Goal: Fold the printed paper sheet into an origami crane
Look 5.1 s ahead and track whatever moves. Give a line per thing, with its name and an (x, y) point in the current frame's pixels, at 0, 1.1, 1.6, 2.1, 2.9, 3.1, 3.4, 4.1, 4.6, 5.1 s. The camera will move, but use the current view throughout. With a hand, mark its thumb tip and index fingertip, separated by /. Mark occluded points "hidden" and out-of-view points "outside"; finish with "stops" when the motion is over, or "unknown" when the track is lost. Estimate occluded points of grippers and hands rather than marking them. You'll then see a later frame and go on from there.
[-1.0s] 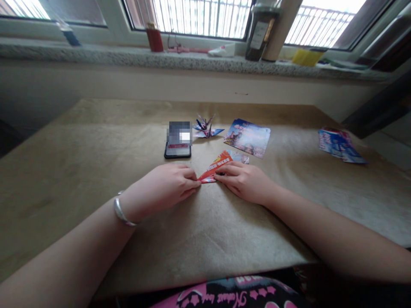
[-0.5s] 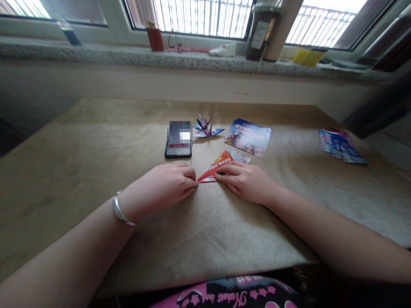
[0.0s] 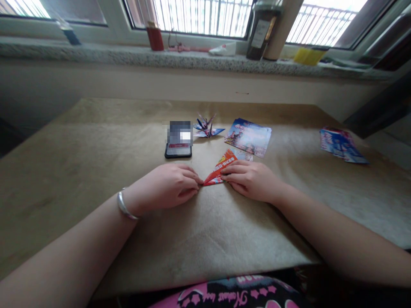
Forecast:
left hand: (196, 190)/(200, 194) (203, 190)/(216, 184) (203, 190)/(215, 184) (203, 190)/(213, 186) (205, 188)/(210, 186) (204, 188)/(207, 187) (202, 189)/(203, 189) (200, 190)/(202, 191) (202, 190)/(207, 192) (203, 195)/(216, 188)
right hand: (230, 182)/(221, 182) (220, 176)/(221, 174) (220, 174)/(222, 174) (219, 174)/(222, 173) (218, 174)/(221, 174) (219, 174)/(221, 174) (219, 174)/(222, 174) (220, 174)/(222, 174) (223, 174)/(220, 171) (224, 182)/(220, 178)

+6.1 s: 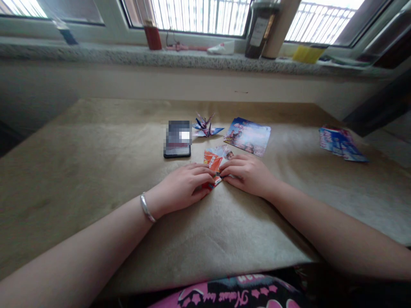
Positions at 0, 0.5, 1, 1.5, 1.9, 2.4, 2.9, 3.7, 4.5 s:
left hand: (210, 189)/(217, 185) (211, 188)/(215, 184) (208, 192)/(215, 182) (208, 193)/(216, 183) (208, 193)/(220, 184) (208, 193)/(220, 184) (204, 195)/(220, 184) stops
right hand: (225, 178)/(221, 179) (221, 191)/(212, 191) (224, 191)/(213, 191) (228, 184)/(216, 186) (236, 177)/(221, 181) (236, 176)/(223, 181) (243, 173)/(229, 177) (236, 170)/(228, 170) (228, 173)/(226, 155)

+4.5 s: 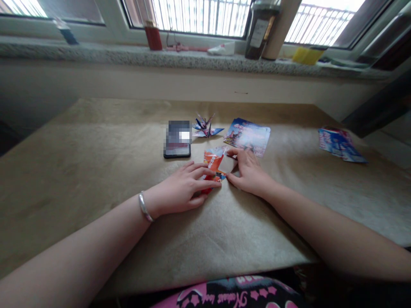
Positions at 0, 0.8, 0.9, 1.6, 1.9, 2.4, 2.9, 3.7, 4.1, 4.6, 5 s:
left hand: (205, 195)/(223, 185) (207, 194)/(223, 186) (207, 194)/(223, 186) (207, 194)/(222, 186) (206, 195)/(223, 186) (206, 195)/(223, 187) (206, 195)/(222, 185) (208, 194)/(219, 188) (208, 193)/(218, 186) (207, 196)/(214, 192) (205, 196)/(212, 192)
right hand: (228, 173)/(226, 155) (231, 171)/(229, 153) (232, 170)/(230, 153) (238, 166)/(234, 151) (240, 166)/(235, 151) (242, 164)/(234, 152) (242, 162)/(235, 153) (226, 175)/(225, 163) (225, 180)/(218, 184) (228, 182)/(218, 187) (230, 174)/(225, 175)

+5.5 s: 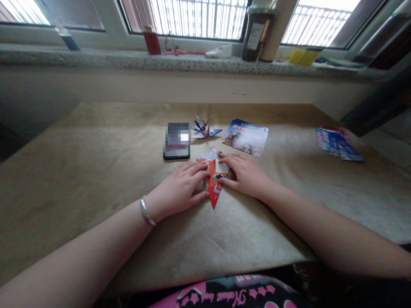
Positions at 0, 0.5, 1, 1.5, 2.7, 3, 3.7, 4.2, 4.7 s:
left hand: (210, 194)/(212, 175) (210, 194)/(211, 176) (209, 194)/(215, 174) (208, 196)/(218, 182) (215, 193)/(212, 186) (215, 197)/(220, 180) (215, 202)/(220, 181) (219, 206)/(220, 179) (217, 202)/(218, 175)
right hand: (219, 180)/(219, 164) (220, 182)/(219, 153) (234, 168)/(229, 152) (237, 182)/(230, 163) (230, 193)/(225, 175) (235, 190)/(228, 172) (237, 174)/(231, 157) (239, 165)/(236, 155) (244, 178)/(230, 173)

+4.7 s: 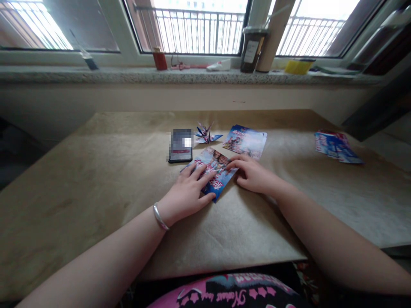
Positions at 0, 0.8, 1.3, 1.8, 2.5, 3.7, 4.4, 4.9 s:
left hand: (214, 195)/(215, 173) (215, 198)/(222, 185) (216, 201)/(222, 185) (215, 201)/(225, 188) (216, 207)/(226, 188) (217, 200)/(221, 178) (214, 197)/(211, 168) (214, 197)/(218, 162)
right hand: (238, 176)/(226, 172) (231, 179)/(227, 178) (225, 175)/(226, 176) (231, 168)/(233, 169) (232, 164)/(233, 153) (229, 174)/(235, 173) (229, 174)/(231, 175) (227, 172)/(226, 167)

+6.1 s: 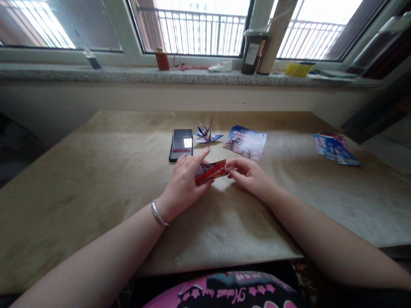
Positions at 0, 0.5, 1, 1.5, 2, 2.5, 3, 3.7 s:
red and blue printed origami paper: (211, 171) (213, 174) (212, 168) (218, 164) (220, 164) (219, 165) (217, 171) (216, 173)
left hand: (209, 178)/(210, 152) (212, 178)/(215, 164) (216, 180)/(218, 176) (211, 175)/(214, 174) (213, 176)/(212, 173) (207, 172)/(208, 173) (213, 178)/(214, 179) (213, 179)/(213, 181)
right hand: (227, 173)/(222, 171) (223, 176)/(223, 177) (223, 174)/(222, 176) (227, 173)/(227, 173) (229, 171)/(227, 174) (230, 172)/(227, 171) (224, 177)/(221, 178) (223, 180)/(220, 181)

